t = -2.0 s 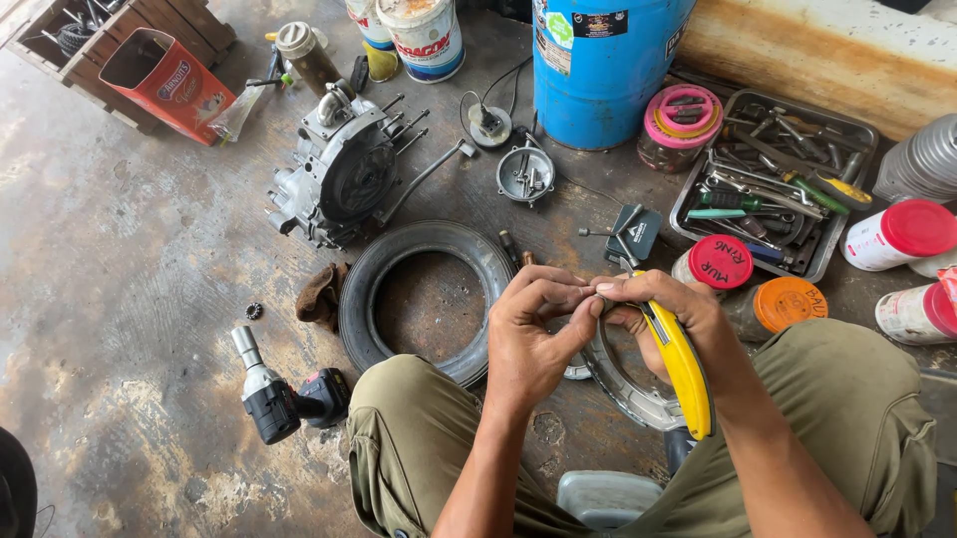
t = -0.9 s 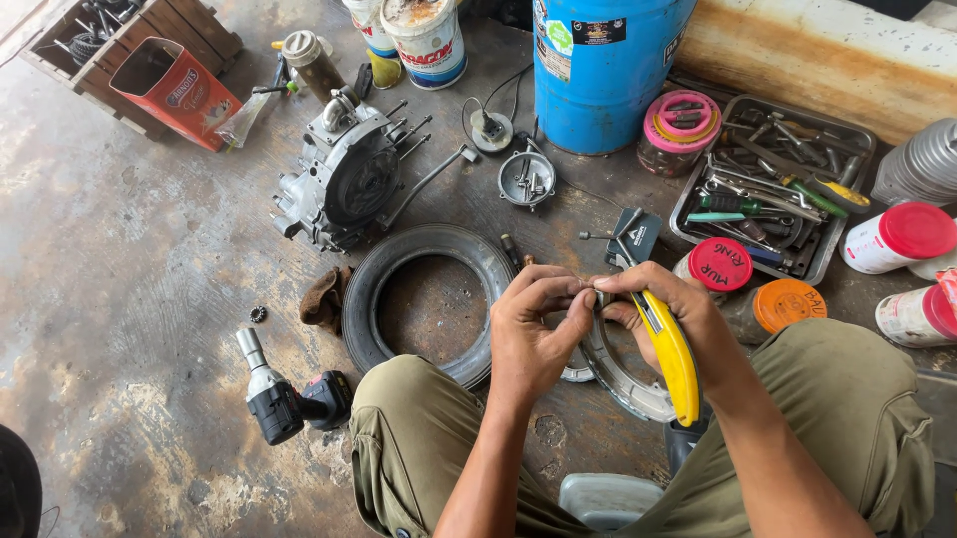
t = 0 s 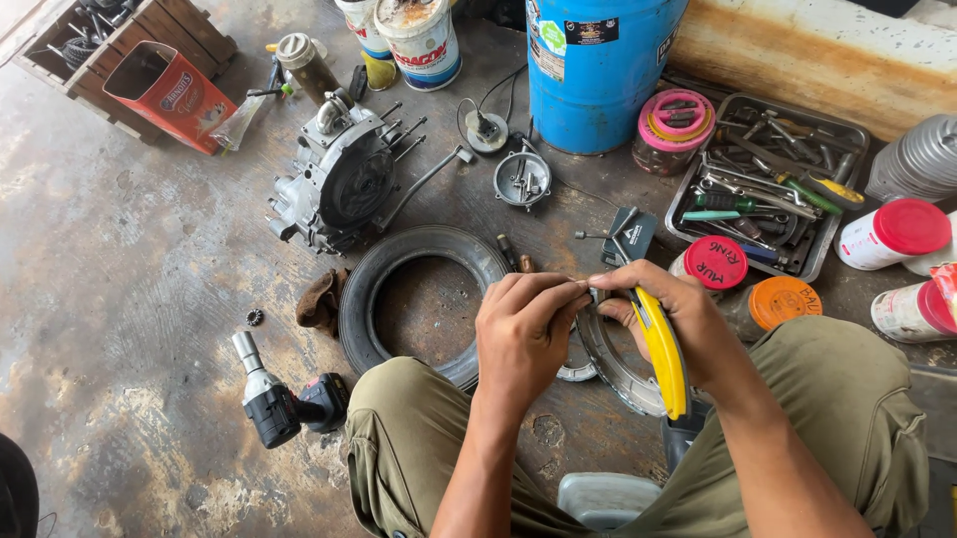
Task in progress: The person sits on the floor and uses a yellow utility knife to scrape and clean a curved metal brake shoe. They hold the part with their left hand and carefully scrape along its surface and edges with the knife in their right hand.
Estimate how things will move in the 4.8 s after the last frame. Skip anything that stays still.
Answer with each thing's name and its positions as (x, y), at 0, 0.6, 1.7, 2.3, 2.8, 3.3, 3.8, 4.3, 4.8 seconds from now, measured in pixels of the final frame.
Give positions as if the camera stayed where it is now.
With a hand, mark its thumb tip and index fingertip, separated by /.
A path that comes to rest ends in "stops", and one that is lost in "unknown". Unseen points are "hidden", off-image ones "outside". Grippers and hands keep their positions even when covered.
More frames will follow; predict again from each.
yellow utility knife: (661, 341) (673, 337) (665, 340) (681, 336) (658, 351) (650, 356) (681, 344) (678, 341) (681, 332)
left hand: (585, 290)/(586, 286) (543, 281)/(547, 285) (578, 286)/(577, 291) (565, 294)/(568, 292) (580, 297)/(574, 298) (574, 301)/(568, 302) (510, 280)/(525, 290) (597, 310)/(597, 291) (592, 303)/(590, 305)

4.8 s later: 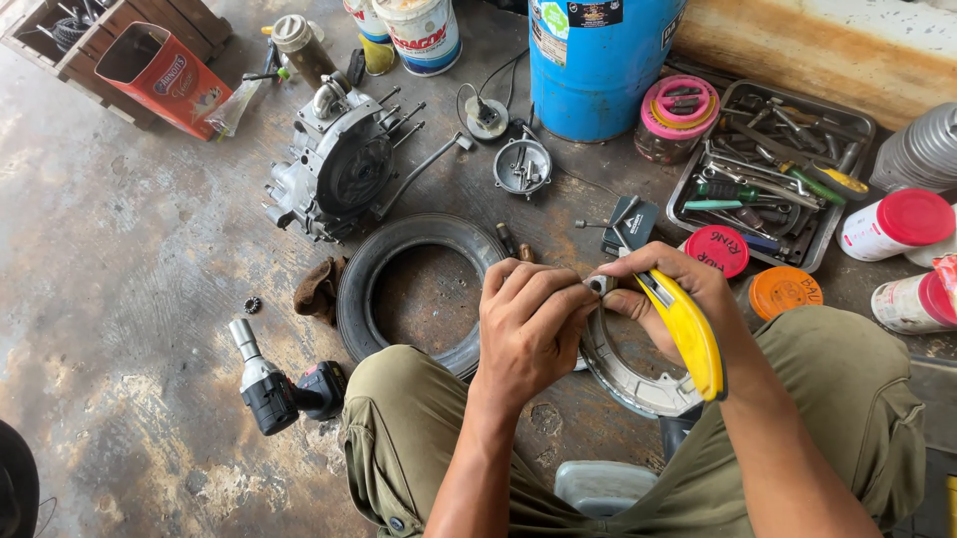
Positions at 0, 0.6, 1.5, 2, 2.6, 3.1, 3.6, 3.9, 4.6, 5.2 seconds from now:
yellow utility knife: (685, 324) (702, 314) (689, 333) (712, 330) (702, 340) (671, 354) (704, 344) (695, 342) (724, 319) (736, 341)
curved metal brake shoe: (612, 372) (620, 373) (592, 377) (631, 384) (627, 382) (593, 382) (616, 371) (617, 370) (573, 319) (582, 355)
left hand: (595, 294)/(593, 296) (558, 285)/(564, 275) (574, 296)/(581, 302) (535, 284)/(549, 285) (587, 302)/(585, 293) (574, 291)/(572, 292) (573, 295)/(573, 288) (583, 297)/(583, 292) (594, 301)/(587, 258) (555, 297)/(586, 272)
right hand: (607, 295)/(607, 272) (606, 302)/(607, 275) (604, 309)/(609, 292) (608, 314)/(605, 289) (612, 315)/(612, 291) (597, 315)/(598, 296) (615, 305)/(613, 286) (612, 306)/(607, 288) (648, 265)/(652, 237) (638, 305)/(659, 281)

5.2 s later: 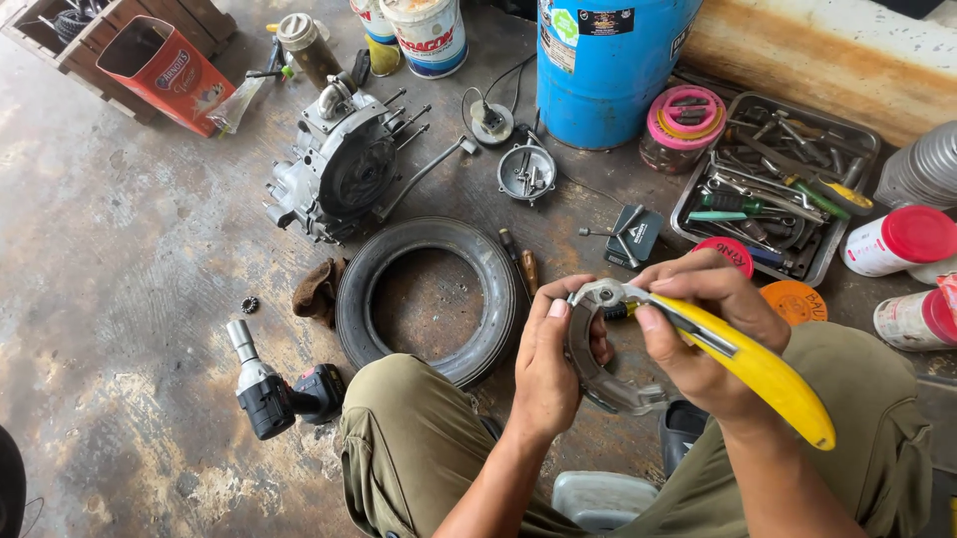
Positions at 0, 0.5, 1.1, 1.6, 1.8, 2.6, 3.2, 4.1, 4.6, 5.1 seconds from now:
yellow utility knife: (740, 354) (709, 354) (703, 374) (693, 376) (700, 372) (685, 384) (678, 384) (686, 378) (695, 377) (715, 367)
left hand: (557, 304)/(589, 279) (560, 307)/(582, 286) (567, 318)/(584, 298) (564, 317)/(580, 299) (566, 316)/(584, 300) (564, 317)/(577, 297) (561, 319)/(574, 298) (565, 317)/(579, 298) stops
right hand: (642, 315)/(664, 292) (622, 311)/(637, 287) (620, 315)/(643, 307) (611, 321)/(630, 314) (616, 316)/(640, 309) (610, 323)/(626, 317) (602, 326)/(621, 321) (609, 325)/(628, 314) (613, 336)/(622, 318) (621, 327)/(633, 313)

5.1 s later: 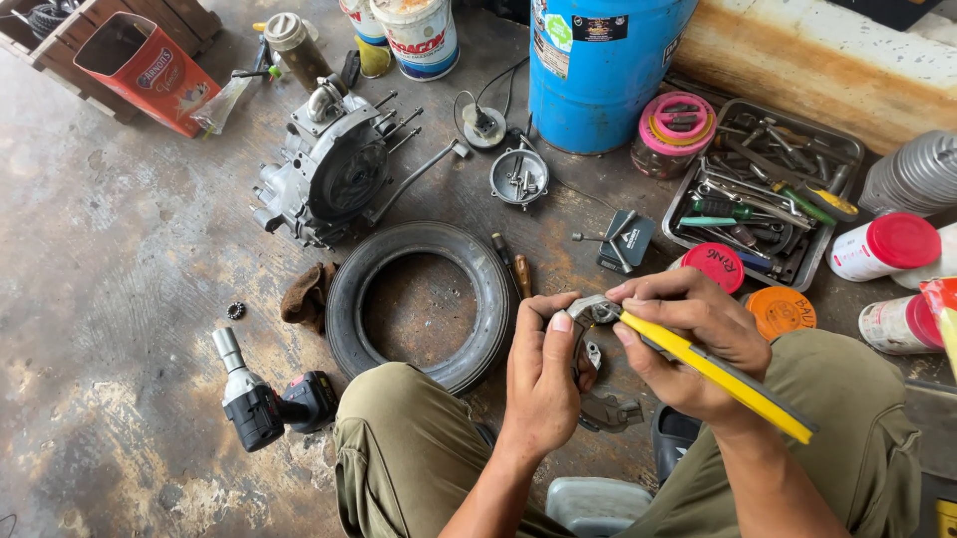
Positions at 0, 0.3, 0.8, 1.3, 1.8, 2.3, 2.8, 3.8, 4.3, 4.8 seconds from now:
yellow utility knife: (710, 371) (706, 374) (715, 374) (710, 372) (705, 378) (706, 379) (696, 388) (697, 377) stops

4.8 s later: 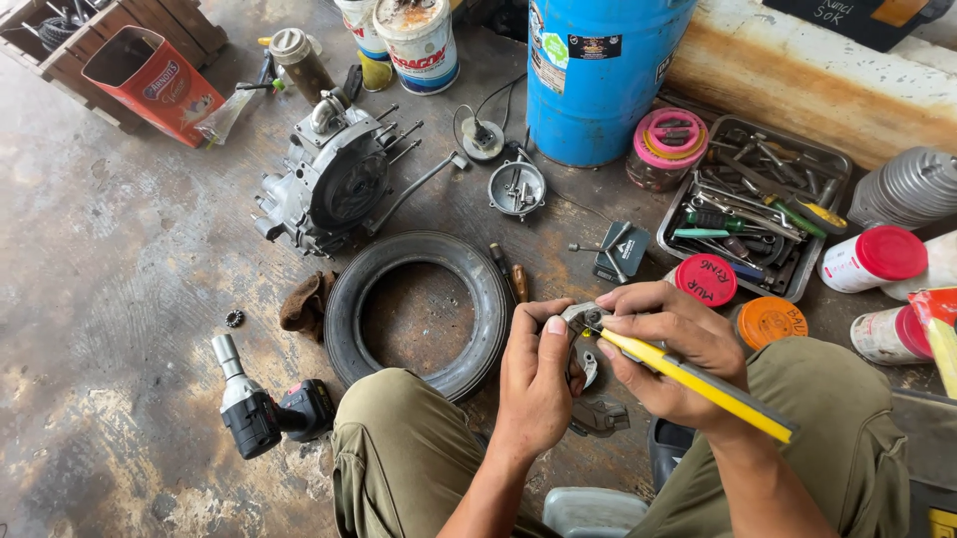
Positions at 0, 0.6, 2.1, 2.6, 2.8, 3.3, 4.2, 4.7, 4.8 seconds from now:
yellow utility knife: (691, 381) (706, 367) (715, 348) (716, 346) (716, 342) (716, 341) (722, 336) stops
right hand: (603, 350)/(610, 332) (612, 348)/(614, 322) (616, 346)/(616, 323) (618, 349)/(618, 332) (617, 345)/(617, 326) (621, 352)/(618, 333) stops

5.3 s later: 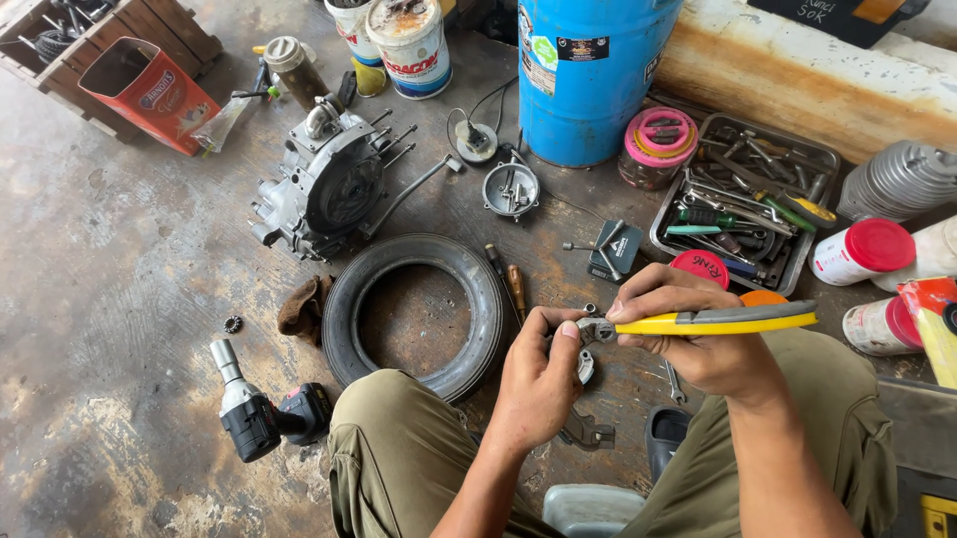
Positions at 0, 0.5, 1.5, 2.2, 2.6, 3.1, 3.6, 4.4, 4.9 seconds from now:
yellow utility knife: (712, 320) (711, 320) (700, 321) (691, 323) (743, 288) (693, 329) (684, 322) (719, 356) (701, 365)
curved metal brake shoe: (574, 378) (574, 378) (567, 374) (566, 371) (564, 343) (565, 339) (557, 338) (569, 330) (566, 332)
left hand: (569, 328)/(582, 325) (570, 327)/(582, 326) (562, 322)/(577, 320) (556, 320)/(571, 314) (593, 330)/(583, 316) (597, 328)/(565, 289) (564, 335)/(568, 281) (565, 341)/(577, 299) (567, 342)/(575, 308)
right hand: (623, 342)/(619, 321) (626, 347)/(623, 330) (619, 354)/(615, 332) (611, 351)/(604, 329) (650, 289)/(653, 264) (619, 301)/(620, 272) (628, 287)/(612, 252) (620, 338)/(617, 319) (606, 347)/(615, 333)

